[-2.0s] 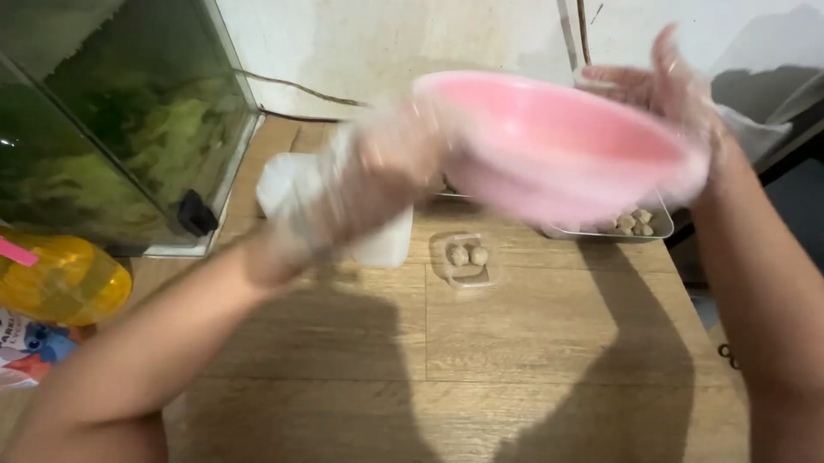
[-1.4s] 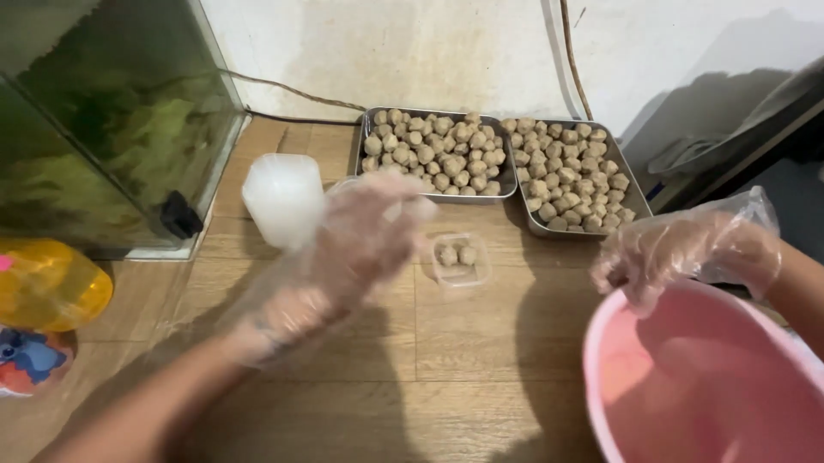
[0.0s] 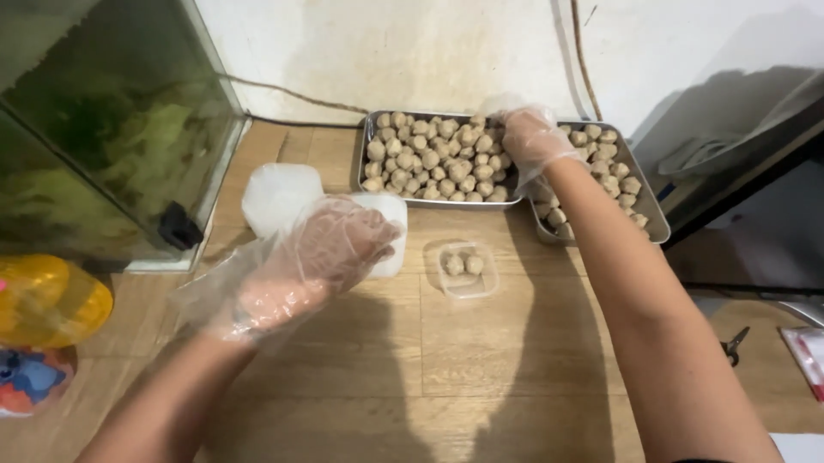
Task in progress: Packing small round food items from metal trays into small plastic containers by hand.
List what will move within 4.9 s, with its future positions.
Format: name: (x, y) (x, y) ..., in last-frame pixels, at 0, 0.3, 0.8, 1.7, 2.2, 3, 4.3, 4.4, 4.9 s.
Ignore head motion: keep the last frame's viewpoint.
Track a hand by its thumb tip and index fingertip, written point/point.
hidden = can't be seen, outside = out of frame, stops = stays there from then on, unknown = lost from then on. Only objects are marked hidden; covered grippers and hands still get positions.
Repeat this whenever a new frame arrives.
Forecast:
small clear plastic container: (465, 269) (465, 269) (465, 269) (465, 269) (465, 269) (488, 291) hidden hidden hidden
clear plastic lid: hidden hidden hidden (382, 222) (464, 249) (489, 283) hidden hidden hidden
pair of beige food balls: (510, 130) (501, 122) (456, 273) (462, 282) (471, 286) (490, 293) hidden hidden hidden
pair of beige food balls: hidden hidden hidden hidden hidden hidden (497, 175) (512, 170) (557, 201)
left hand: (388, 253)/(376, 245) (401, 249)/(399, 235) (367, 230)/(366, 228) (401, 262)/(404, 176) (476, 294)/(461, 203) (480, 301)/(511, 278) (293, 228)/(293, 164) (289, 224)/(296, 163) (289, 209)/(289, 162)
right hand: (504, 136)/(490, 126) (495, 140)/(485, 126) (471, 271)/(455, 269) (472, 274)/(476, 279) (456, 291)/(440, 198) (468, 269)/(448, 205) (488, 185)/(488, 187) (497, 183)/(490, 174) (530, 209)/(529, 200)

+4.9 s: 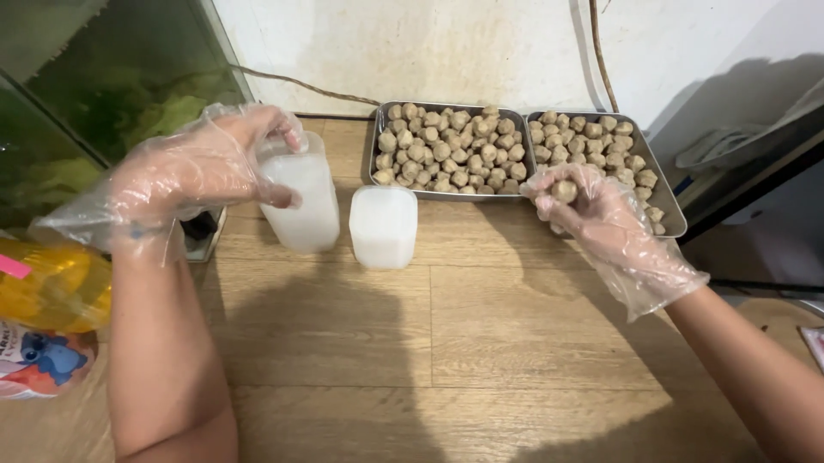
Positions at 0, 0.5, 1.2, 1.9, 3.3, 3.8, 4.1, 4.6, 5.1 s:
small clear plastic container: (292, 162) (523, 288) (511, 279) (511, 278) (500, 264) (496, 262) (499, 264) (497, 265) (501, 280)
pair of beige food balls: (564, 192) (571, 240) (513, 282) (503, 284) stops
pair of beige food balls: hidden hidden hidden hidden (483, 178) (491, 249) (496, 250) (493, 263) (497, 273)
left hand: (293, 200)/(294, 153) (506, 274)/(546, 268) (503, 299)/(521, 245) (427, 314)/(521, 238) (502, 296)/(496, 226) (480, 250)/(485, 245) (526, 290)/(532, 244) (495, 305)/(496, 228) (405, 271)/(430, 184)
right hand: (537, 201)/(536, 192) (555, 266)/(531, 251) (568, 276)/(500, 281) (536, 218)/(528, 246) (472, 200)/(479, 188) (488, 257)/(470, 271) (494, 248)/(484, 254) (516, 279)/(507, 240) (521, 249)/(498, 243)

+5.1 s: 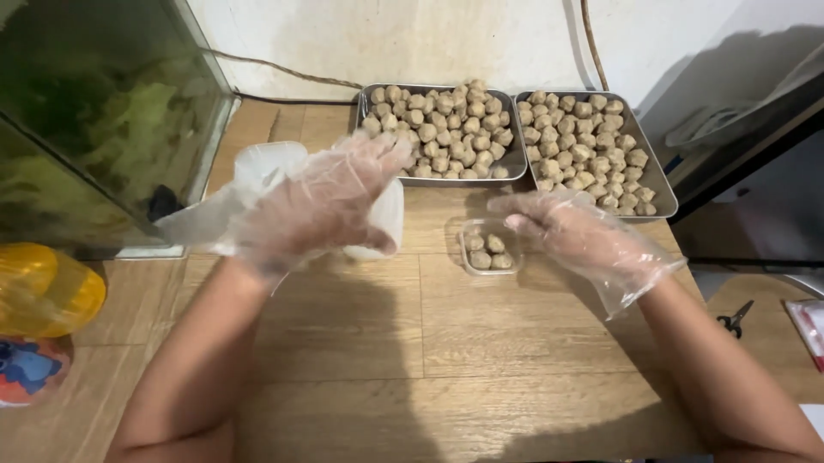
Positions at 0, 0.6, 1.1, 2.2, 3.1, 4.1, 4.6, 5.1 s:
small clear plastic container: hidden hidden hidden hidden (272, 161) (487, 251) (490, 254) (497, 255)
clear plastic lid: (373, 199) (428, 160) (486, 252) (601, 340) hidden hidden hidden hidden
pair of beige food balls: hidden hidden hidden (476, 141) (496, 143) (517, 222) (490, 264) (496, 262)
left hand: (389, 252)/(413, 161) (461, 220)/(466, 116) (480, 220)/(481, 187) (506, 312)/(519, 283) (273, 208)/(268, 154) (447, 254)/(486, 206) (503, 247)/(536, 201) (491, 284)/(500, 226)
right hand: (508, 226)/(485, 220) (494, 239)/(487, 146) (499, 302)/(470, 224) (476, 173)/(486, 157) (482, 165)/(487, 143) (521, 240)/(505, 214) (496, 241)/(481, 241) (495, 182)/(498, 177)

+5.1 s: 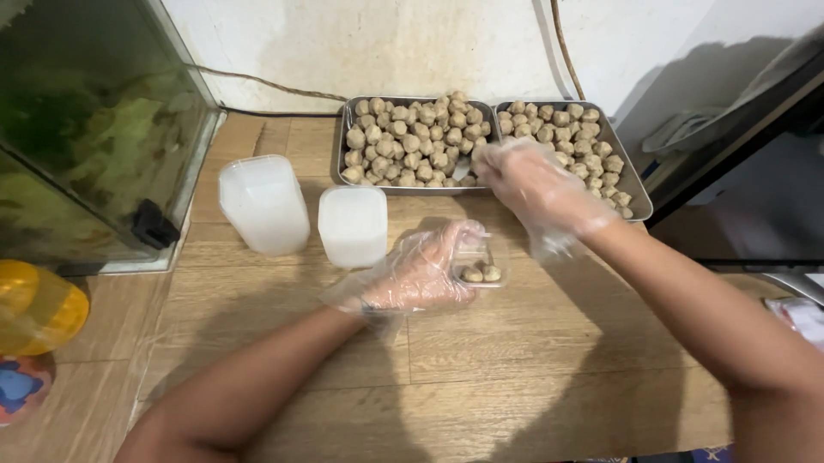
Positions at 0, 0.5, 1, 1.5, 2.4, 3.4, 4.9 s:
clear plastic lid: hidden hidden hidden hidden (363, 202) (478, 211) (584, 357)
pair of beige food balls: hidden (469, 163) (469, 233) (467, 243) (472, 247) hidden hidden
left hand: (474, 290)/(481, 233) (476, 289)/(483, 252) (509, 281)/(483, 228) (477, 280)/(468, 207) (374, 252)/(384, 185) (500, 248)/(484, 175) (441, 294)/(453, 247)
right hand: (475, 190)/(478, 186) (468, 182)/(459, 181) (469, 238)/(447, 240) (438, 243)/(436, 247) (486, 217)/(483, 209) (474, 253)/(465, 168) (452, 179)/(442, 160)

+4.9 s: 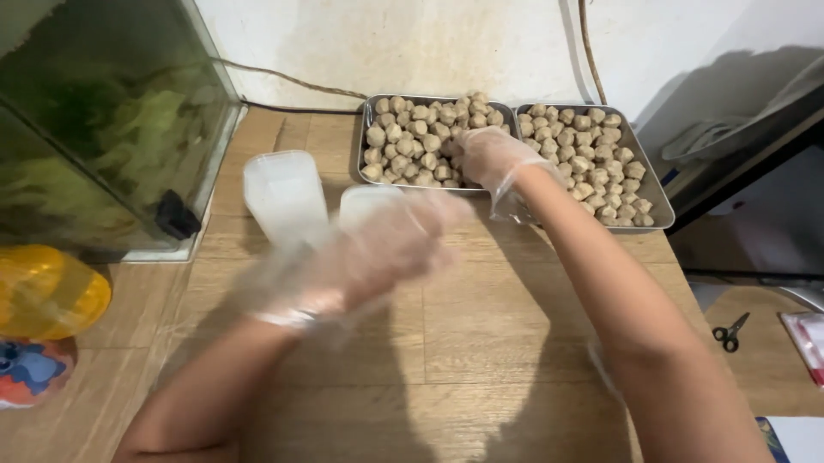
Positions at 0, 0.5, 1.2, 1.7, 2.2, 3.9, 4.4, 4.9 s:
small clear plastic container: hidden hidden (282, 173) (378, 207) (495, 279) (496, 277) (491, 271) (500, 273)
pair of beige food balls: (460, 152) (490, 157) (532, 220) (547, 216) (497, 276) (497, 284) stops
left hand: (458, 294)/(470, 247) (339, 236)/(338, 143) (280, 217)/(285, 165) (343, 274)/(428, 207) (467, 300)/(503, 254) (468, 289)/(469, 251) (440, 308)/(479, 254) (469, 327)/(493, 205)
right hand: (466, 179)/(457, 160) (490, 156)/(472, 152) (539, 203)/(513, 204) (551, 205)/(527, 198) (584, 254)/(519, 272) (530, 235)/(546, 230) (493, 287)/(496, 277) (513, 227)/(514, 217)

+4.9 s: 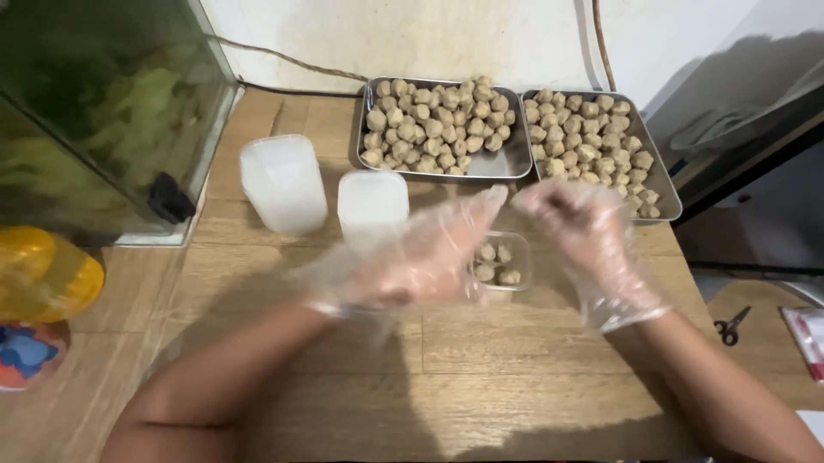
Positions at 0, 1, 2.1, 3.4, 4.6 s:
small clear plastic container: (500, 262) (500, 262) (573, 302) (647, 357) hidden
small clear plastic container: hidden hidden hidden (280, 157) (504, 265)
clear plastic lid: (373, 195) (501, 209) (574, 296) (647, 353) hidden
pair of beige food balls: (497, 275) (497, 275) (576, 314) hidden hidden
pair of beige food balls: (494, 253) hidden (564, 290) hidden hidden
pair of beige food balls: hidden hidden hidden (481, 130) (503, 266)
left hand: (466, 318)/(494, 193) (522, 256)/(511, 178) (541, 299)/(548, 256) (286, 196)/(282, 163) (496, 300)/(515, 222)
right hand: (514, 216)/(515, 207) (500, 262)/(494, 158) (499, 126)/(494, 118) (481, 142)/(467, 129) (528, 253)/(512, 264)

